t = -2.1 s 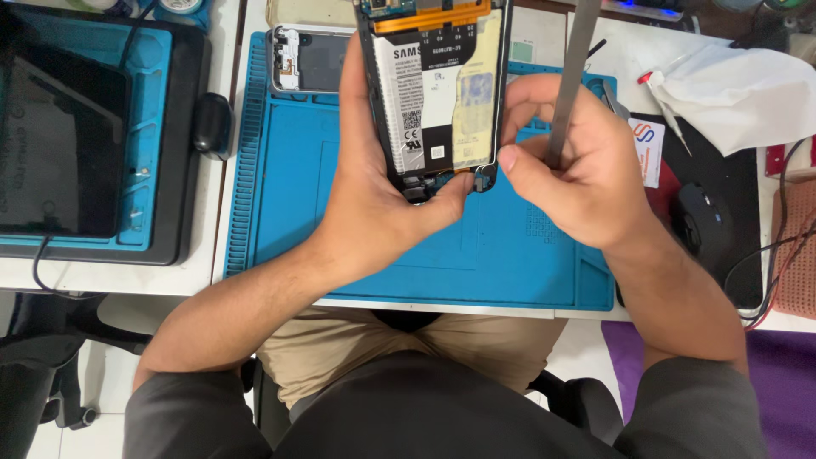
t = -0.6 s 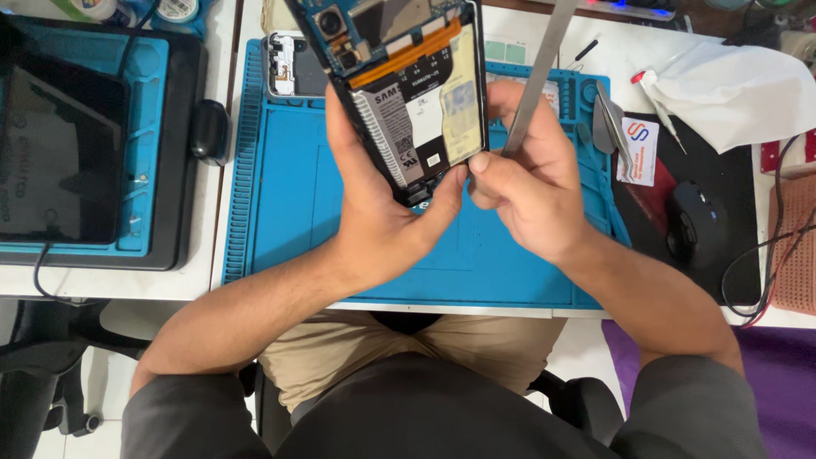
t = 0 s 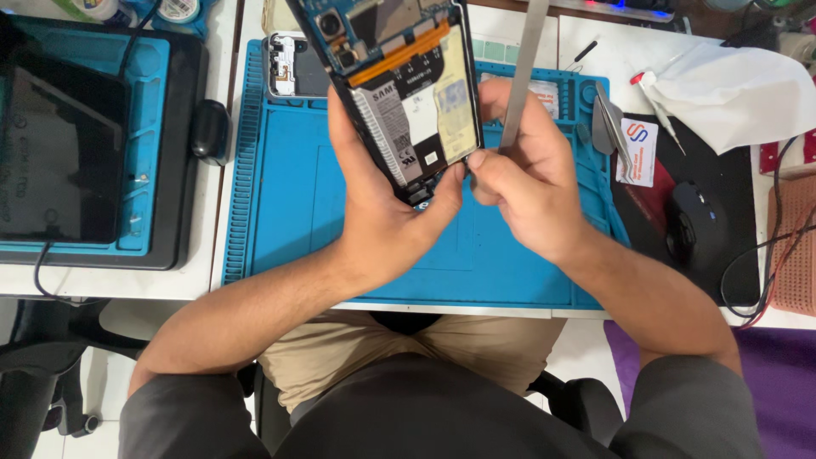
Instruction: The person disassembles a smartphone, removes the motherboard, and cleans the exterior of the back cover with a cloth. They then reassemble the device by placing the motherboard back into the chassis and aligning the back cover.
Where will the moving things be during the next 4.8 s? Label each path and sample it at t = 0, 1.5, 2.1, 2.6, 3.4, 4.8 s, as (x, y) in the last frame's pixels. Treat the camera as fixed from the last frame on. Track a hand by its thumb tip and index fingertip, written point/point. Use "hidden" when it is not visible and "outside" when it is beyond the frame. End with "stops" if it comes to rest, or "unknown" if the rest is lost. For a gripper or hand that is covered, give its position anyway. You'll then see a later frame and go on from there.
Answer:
opened Samsung smartphone: (395, 79) (483, 100) (505, 124) (486, 99) (545, 175) (452, 208)
straight metal tweezers: (525, 66) (572, 74) (645, 65) (649, 76) (591, 227) hidden
left hand: (452, 171)/(336, 86) (476, 211)/(414, 89) (480, 229)/(447, 95) (471, 217)/(413, 86) (504, 257)/(512, 149) (455, 178)/(449, 166)
right hand: (480, 158)/(480, 88) (531, 119)/(535, 79) (583, 98)/(584, 45) (620, 105)/(612, 82) (590, 160)/(601, 125) (464, 163)/(462, 150)

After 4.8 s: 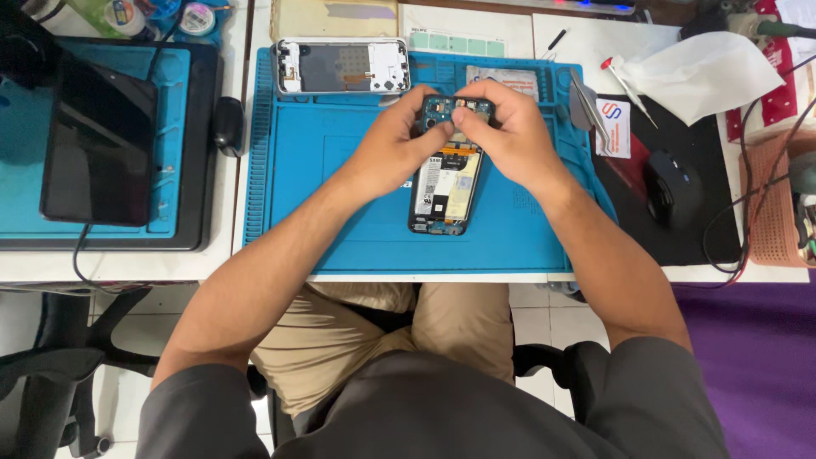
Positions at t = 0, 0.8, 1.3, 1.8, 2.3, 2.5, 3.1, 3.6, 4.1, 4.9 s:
opened Samsung smartphone: (450, 163) (450, 143) (449, 155) (448, 155) (461, 144) (460, 140) (461, 144) (460, 134) (467, 114) (413, 100)
left hand: (451, 131)/(445, 121) (448, 124)/(449, 104) (445, 116)/(443, 106) (442, 106)/(447, 99) (439, 105)/(450, 93) (439, 107)/(447, 92) (439, 116)/(437, 104) (432, 104)/(435, 89) (450, 106)/(452, 80) (400, 77)/(401, 48)
right hand: (458, 119)/(456, 108) (477, 87)/(470, 83) (467, 97)/(459, 102) (468, 93)/(462, 96) (479, 83)/(476, 85) (456, 113)/(477, 79) (454, 117)/(474, 79) (478, 110)/(473, 60) (494, 95)/(492, 47) (485, 79)/(477, 56)

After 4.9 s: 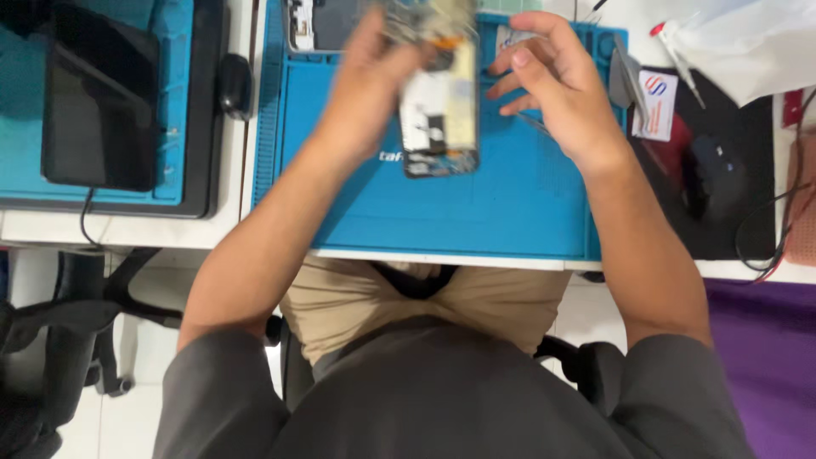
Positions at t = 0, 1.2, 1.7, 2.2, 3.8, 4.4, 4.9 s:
opened Samsung smartphone: (436, 79) (332, 133) (334, 67) (345, 70) (406, 99) (418, 170) (443, 181)
white phone midframe: (329, 23) (559, 33) (509, 187) (528, 150) (560, 56) (554, 53) (501, 37)
left hand: (423, 52)/(427, 17) (292, 95)/(347, 81) (243, 19)/(354, 4) (268, 47)/(344, 19) (370, 108)/(387, 38) (388, 208)/(382, 129) (409, 227)/(408, 144)
right hand: (519, 58)/(512, 29) outside (467, 222)/(482, 136) (520, 186)/(539, 143) (600, 58)/(557, 42) (543, 96)/(566, 14) unknown

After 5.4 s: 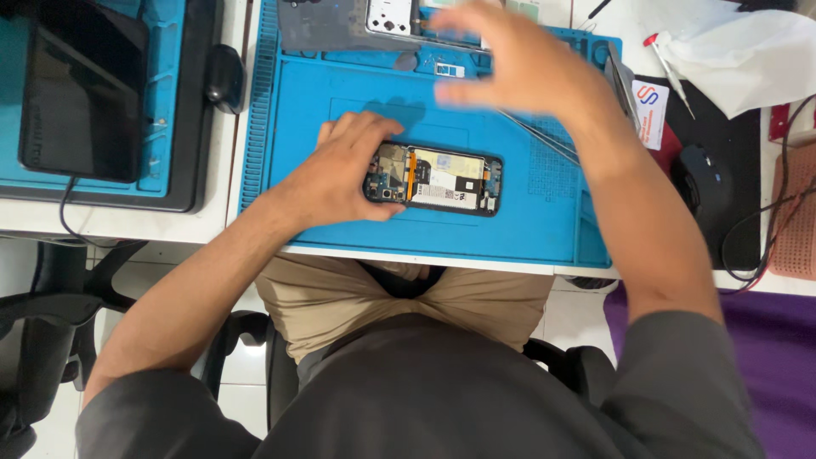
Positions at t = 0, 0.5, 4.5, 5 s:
opened Samsung smartphone: (431, 179) (497, 136) (454, 103) (449, 96)
left hand: (397, 215)/(401, 131) (484, 110)/(488, 56) (420, 49)/(489, 66) (410, 40)/(483, 63)

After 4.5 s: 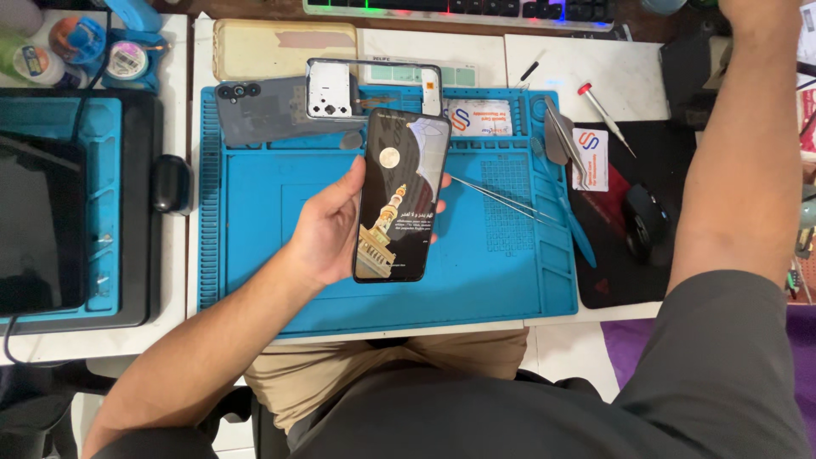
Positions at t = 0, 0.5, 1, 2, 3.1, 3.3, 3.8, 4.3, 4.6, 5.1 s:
opened Samsung smartphone: (399, 196) (393, 192) (393, 198) (403, 255) (412, 251) (412, 248) (355, 221) (363, 226) (408, 228) (438, 252)
white cleaning cloth: hidden hidden (706, 6) (465, 272) (441, 320) (465, 301) (412, 330) (434, 311) (418, 338) (446, 249)
left hand: (358, 155)/(428, 156) (347, 151)/(422, 154) (339, 155)/(426, 149) (342, 222)/(424, 223) (352, 217)/(437, 228) (341, 211)/(429, 222) (288, 226)/(378, 189) (297, 219)/(388, 195) (346, 205)/(426, 195) (391, 217)/(459, 228)

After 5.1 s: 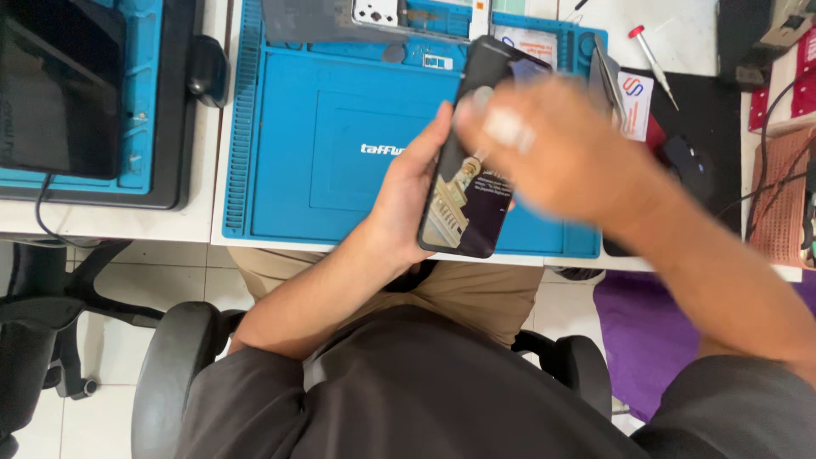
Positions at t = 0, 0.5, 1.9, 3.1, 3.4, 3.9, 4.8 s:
opened Samsung smartphone: (482, 148) (484, 146) (461, 139) (465, 141) (468, 143) (469, 139) (449, 120)
white cleaning cloth: (502, 124) (509, 121) (555, 76) (521, 108) (512, 107) (501, 100) (421, 205)
left hand: (439, 104)/(508, 123) (442, 102)/(516, 121) (408, 102)/(488, 109) (414, 101)/(496, 110) (419, 103)/(494, 106) (423, 101)/(496, 110) (405, 90)/(477, 92)
right hand: (470, 157)/(443, 133) (469, 152)/(450, 127) (534, 104)/(512, 75) (479, 155)/(470, 136) (503, 135)/(484, 112) (487, 130)/(470, 109) (420, 217)/(398, 201)

